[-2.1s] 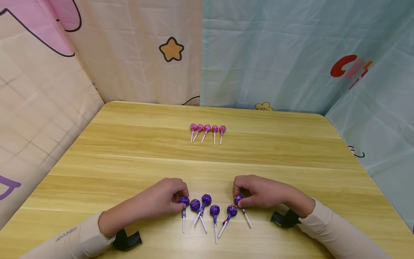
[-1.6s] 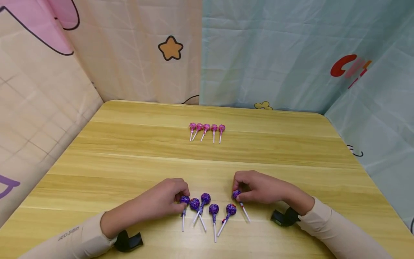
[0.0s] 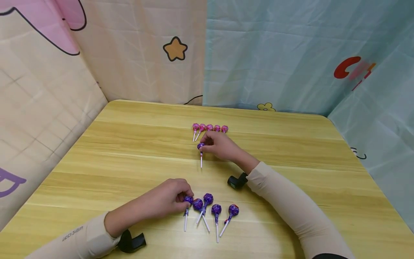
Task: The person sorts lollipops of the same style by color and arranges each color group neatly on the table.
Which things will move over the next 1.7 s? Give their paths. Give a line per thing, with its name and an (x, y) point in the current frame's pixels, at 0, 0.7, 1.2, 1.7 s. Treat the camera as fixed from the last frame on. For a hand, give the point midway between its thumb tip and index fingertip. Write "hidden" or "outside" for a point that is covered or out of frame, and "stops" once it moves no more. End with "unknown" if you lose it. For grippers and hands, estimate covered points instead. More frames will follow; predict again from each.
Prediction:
purple lollipop: (201, 152) (191, 148) stops
right hand: (199, 147) (188, 143) stops

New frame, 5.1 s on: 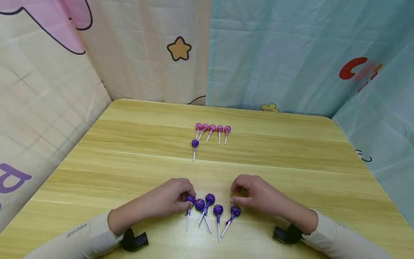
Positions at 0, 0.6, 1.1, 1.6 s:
right hand: (230, 200) (232, 213) stops

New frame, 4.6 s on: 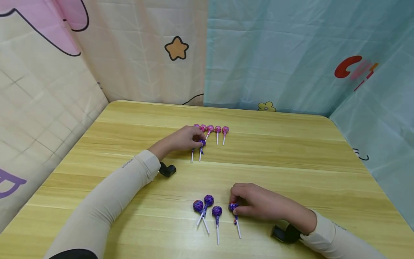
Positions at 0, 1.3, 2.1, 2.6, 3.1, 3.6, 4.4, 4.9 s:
purple lollipop: (235, 215) (235, 215) (235, 215) (235, 215) (235, 214) (235, 214) (235, 214) (236, 197)
left hand: (202, 144) (202, 144) (202, 144) (203, 165) (199, 194) (201, 209) (198, 203) (198, 203)
right hand: (231, 211) (231, 211) (231, 211) (231, 210) (231, 210) (232, 210) (232, 210) (232, 194)

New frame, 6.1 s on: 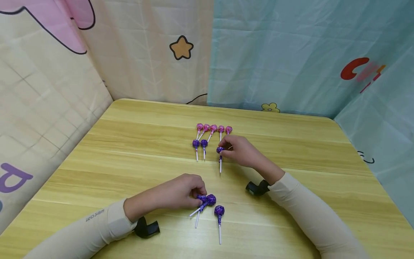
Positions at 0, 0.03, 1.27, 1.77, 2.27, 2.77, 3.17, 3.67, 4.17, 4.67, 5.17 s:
purple lollipop: (221, 156) (220, 155) (212, 148) stops
right hand: (218, 152) (218, 151) (210, 144) (211, 144) (214, 145) (211, 147) (214, 157) (220, 181) (219, 207) (218, 214) (218, 212)

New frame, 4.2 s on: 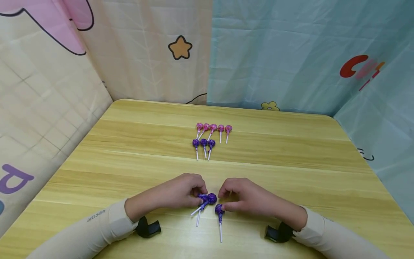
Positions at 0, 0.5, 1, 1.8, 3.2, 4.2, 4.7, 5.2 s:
purple lollipop: (202, 204) (202, 204) (202, 204) (199, 191) (220, 146) stops
purple lollipop: (220, 217) (221, 217) (225, 215) (227, 215) stops
left hand: (201, 202) (202, 201) (201, 202) (199, 188) (220, 143) (221, 145) (221, 144) (224, 145)

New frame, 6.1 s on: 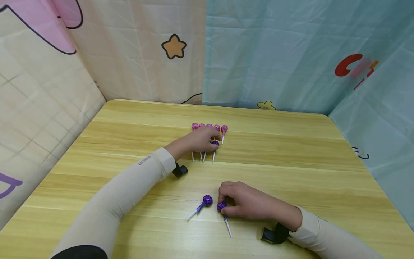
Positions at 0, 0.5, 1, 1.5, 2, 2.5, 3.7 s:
purple lollipop: (224, 215) (225, 214) (226, 214) (226, 214) (226, 214) (226, 213) (225, 155)
left hand: (219, 144) (216, 159) (210, 189) (209, 199) (209, 203) stops
right hand: (219, 211) (219, 210) (220, 210) (220, 209) (220, 209) (220, 208) (223, 151)

